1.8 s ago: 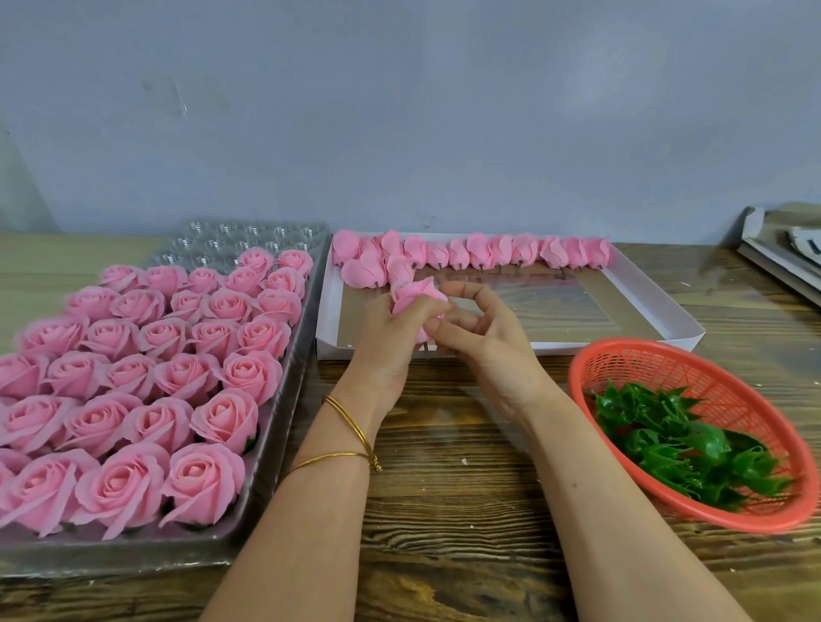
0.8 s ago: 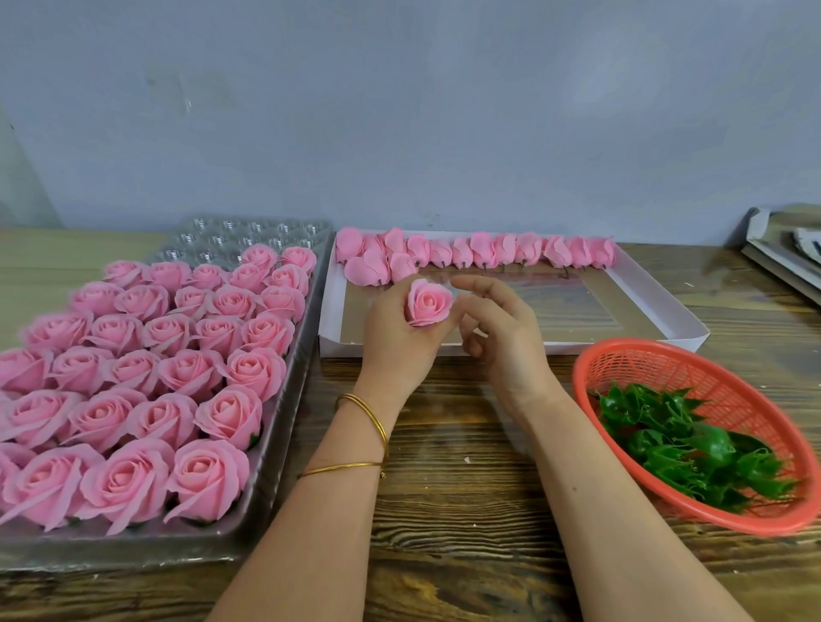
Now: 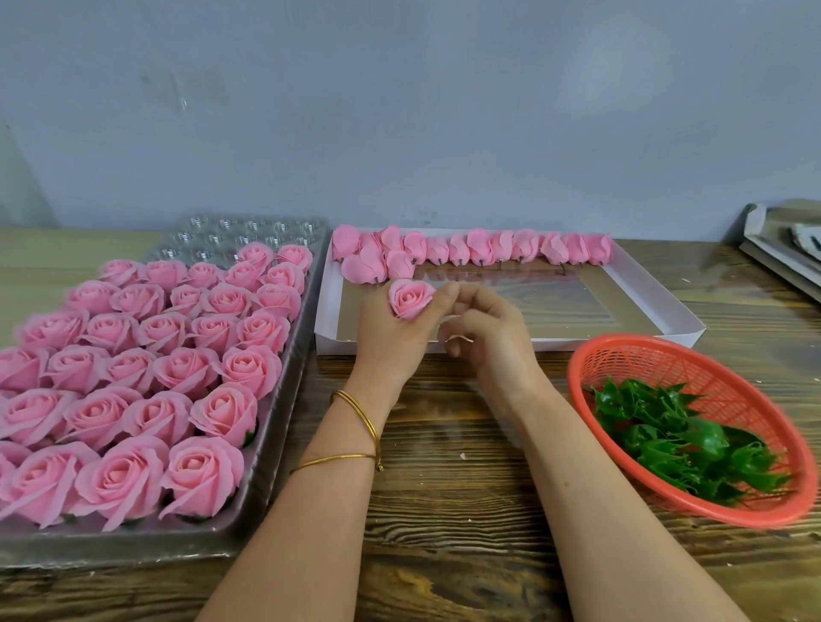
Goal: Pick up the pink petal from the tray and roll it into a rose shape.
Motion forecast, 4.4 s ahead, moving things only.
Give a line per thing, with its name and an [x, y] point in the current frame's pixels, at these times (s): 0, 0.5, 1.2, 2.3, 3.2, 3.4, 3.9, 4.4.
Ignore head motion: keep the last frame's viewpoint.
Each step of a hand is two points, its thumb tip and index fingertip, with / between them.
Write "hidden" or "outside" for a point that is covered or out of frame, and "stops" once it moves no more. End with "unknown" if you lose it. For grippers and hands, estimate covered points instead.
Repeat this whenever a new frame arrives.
left hand: [455, 284]/[440, 306] [463, 299]/[452, 299] [452, 287]/[452, 301] [460, 296]/[448, 307] [461, 297]/[444, 313] [460, 297]/[444, 325] [453, 290]/[435, 313] [459, 296]/[457, 311]
right hand: [444, 329]/[432, 304] [411, 348]/[424, 288] [411, 350]/[423, 286] [413, 348]/[425, 287] [415, 354]/[424, 285] [418, 355]/[419, 288] [417, 344]/[429, 284] [427, 291]/[434, 280]

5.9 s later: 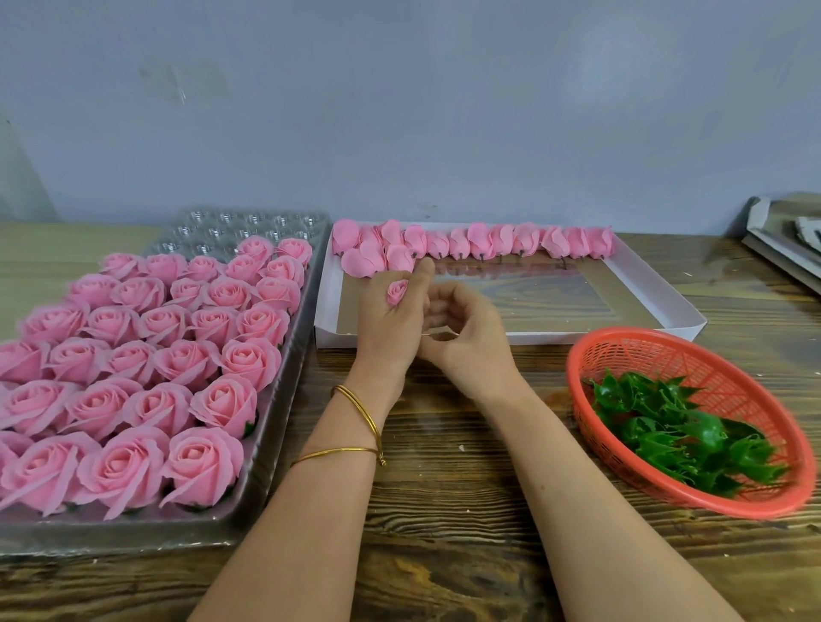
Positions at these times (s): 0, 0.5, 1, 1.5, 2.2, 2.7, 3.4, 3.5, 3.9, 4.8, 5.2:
pink artificial rose: [398, 294] [409, 297] [402, 294] [405, 293] [403, 291] [399, 291] [401, 294] [405, 296] [419, 307] [416, 305] [400, 291]
left hand: [428, 257]/[426, 300] [448, 277]/[438, 305] [432, 259]/[437, 302] [444, 274]/[437, 297] [442, 271]/[440, 285] [435, 268]/[442, 281] [446, 274]/[444, 292] [448, 275]/[440, 298] [459, 289]/[470, 285] [448, 284]/[457, 303] [433, 264]/[434, 304]
right hand: [406, 338]/[413, 302] [413, 338]/[407, 301] [404, 339]/[408, 299] [407, 331]/[399, 301] [402, 334]/[404, 304] [402, 335]/[402, 296] [429, 317]/[414, 295] [437, 296]/[430, 288] [423, 288]/[425, 286] [425, 290]/[421, 298] [413, 344]/[412, 307]

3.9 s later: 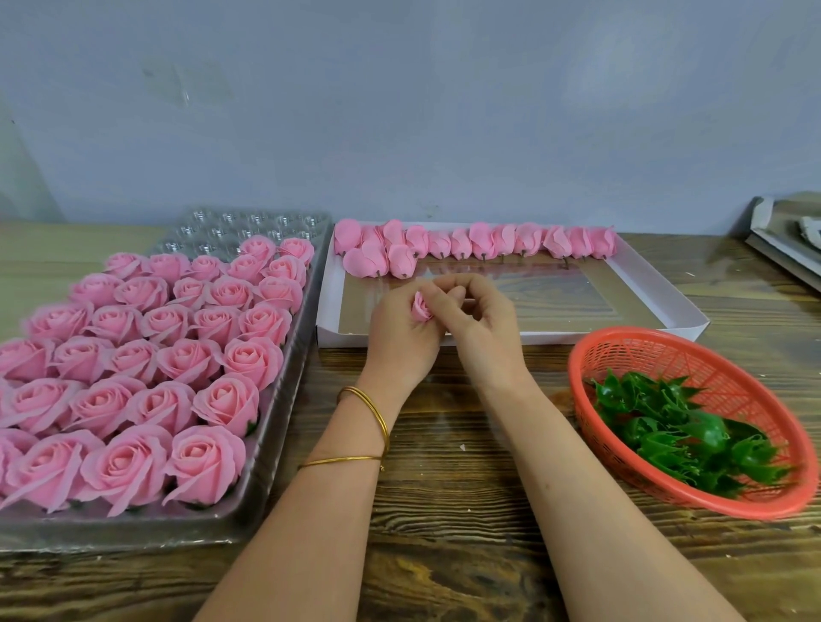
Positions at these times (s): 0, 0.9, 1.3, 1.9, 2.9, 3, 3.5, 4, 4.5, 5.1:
pink artificial rose: [421, 307] [418, 304] [402, 291] [404, 293] [408, 293] [409, 295] [405, 294] [409, 298] [406, 295] [412, 297]
left hand: [461, 289]/[471, 284] [449, 283]/[459, 303] [435, 263]/[435, 303] [449, 274]/[446, 298] [447, 271]/[446, 294] [449, 276]/[449, 297] [443, 267]/[445, 308] [456, 280]/[458, 285] [437, 266]/[440, 315] [452, 279]/[455, 297]
right hand: [425, 288]/[426, 286] [426, 290]/[423, 297] [415, 343]/[413, 307] [407, 332]/[409, 307] [412, 330]/[409, 300] [412, 330]/[406, 299] [411, 336]/[408, 301] stops

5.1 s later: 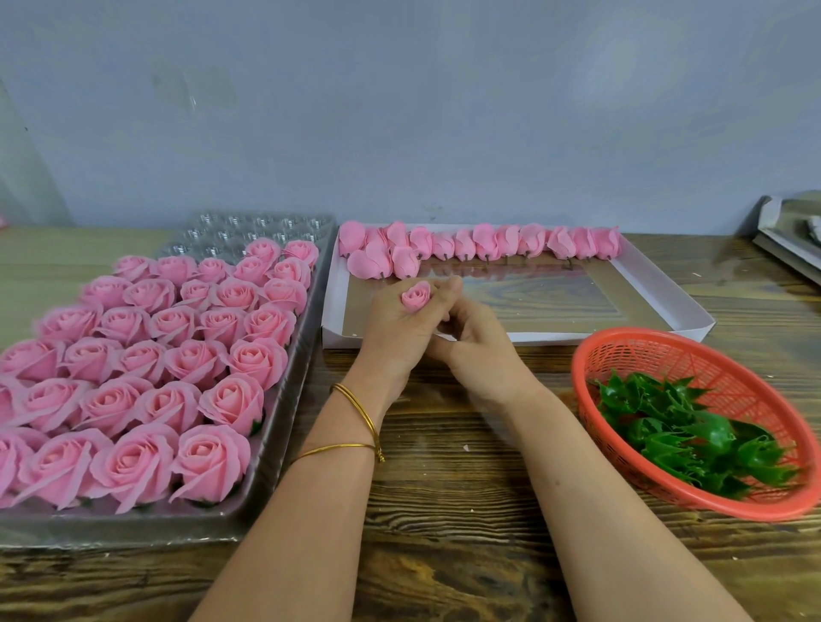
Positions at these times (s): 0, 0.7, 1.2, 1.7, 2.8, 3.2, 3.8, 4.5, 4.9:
left hand: [455, 280]/[459, 298] [444, 269]/[449, 292] [445, 272]/[449, 301] [452, 276]/[452, 302] [464, 285]/[451, 315] [459, 289]/[452, 318] [441, 262]/[447, 289] [438, 266]/[436, 298] [442, 266]/[448, 288]
right hand: [416, 337]/[406, 301] [413, 333]/[409, 306] [414, 332]/[404, 303] [413, 332]/[409, 299] [417, 299]/[426, 280] [416, 302]/[427, 282] [408, 333]/[415, 301] [409, 337]/[399, 298] [406, 333]/[404, 307]

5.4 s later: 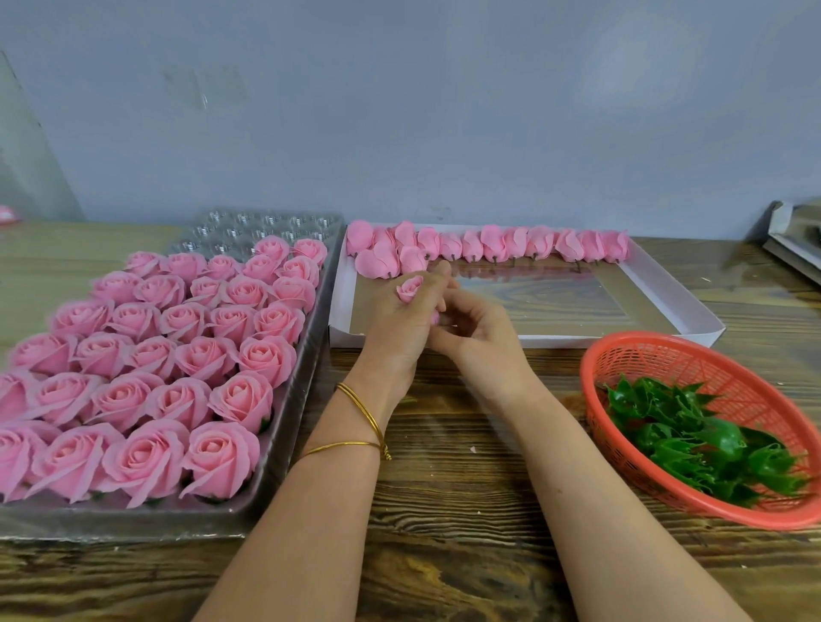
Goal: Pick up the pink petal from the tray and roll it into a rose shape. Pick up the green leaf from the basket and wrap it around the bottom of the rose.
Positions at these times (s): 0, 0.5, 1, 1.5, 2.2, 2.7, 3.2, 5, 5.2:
pink artificial rose: [410, 291] [410, 291] [414, 295] [430, 305] [432, 304] [428, 303] [391, 294] [389, 304] [390, 302]
left hand: [445, 265]/[449, 304] [449, 268]/[455, 288] [445, 271]/[444, 306] [461, 289]/[463, 315] [462, 287]/[477, 286] [453, 287]/[462, 307] [409, 256]/[415, 287] [400, 258]/[401, 276] [401, 258]/[400, 272]
right hand: [414, 332]/[405, 302] [419, 329]/[414, 302] [441, 293]/[442, 291] [423, 302]/[437, 291] [424, 306]/[432, 292] [423, 296]/[429, 299] [551, 237]/[535, 239] [626, 373]/[609, 364] [636, 364]/[620, 363]

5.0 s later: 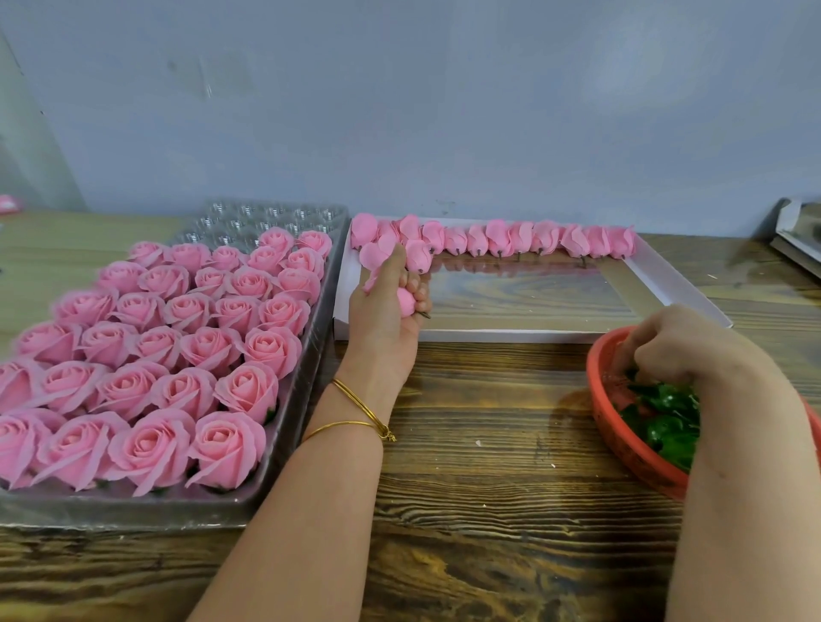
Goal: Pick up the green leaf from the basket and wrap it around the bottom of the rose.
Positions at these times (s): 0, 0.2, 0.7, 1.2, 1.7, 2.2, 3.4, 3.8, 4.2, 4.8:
pink artificial rose: [395, 296] [395, 295] [396, 296] [398, 296] [400, 296] [404, 294] [412, 294] stops
green plastic leaf calyx: hidden [647, 368] [629, 297] [504, 300] [471, 306] [451, 309] [432, 311] stops
left hand: [406, 251]/[407, 269] [407, 250]/[406, 264] [409, 250]/[408, 267] [409, 251]/[410, 268] [405, 252]/[408, 273] [402, 247]/[412, 281] [412, 248]/[423, 288] stops
right hand: [633, 369]/[616, 359] [643, 360]/[627, 358] [641, 294]/[615, 284] [519, 307]/[485, 289] [462, 321]/[466, 283] [439, 323]/[445, 286] [445, 320]/[434, 289] [434, 327]/[437, 297] [430, 326]/[436, 297] [434, 320]/[436, 296]

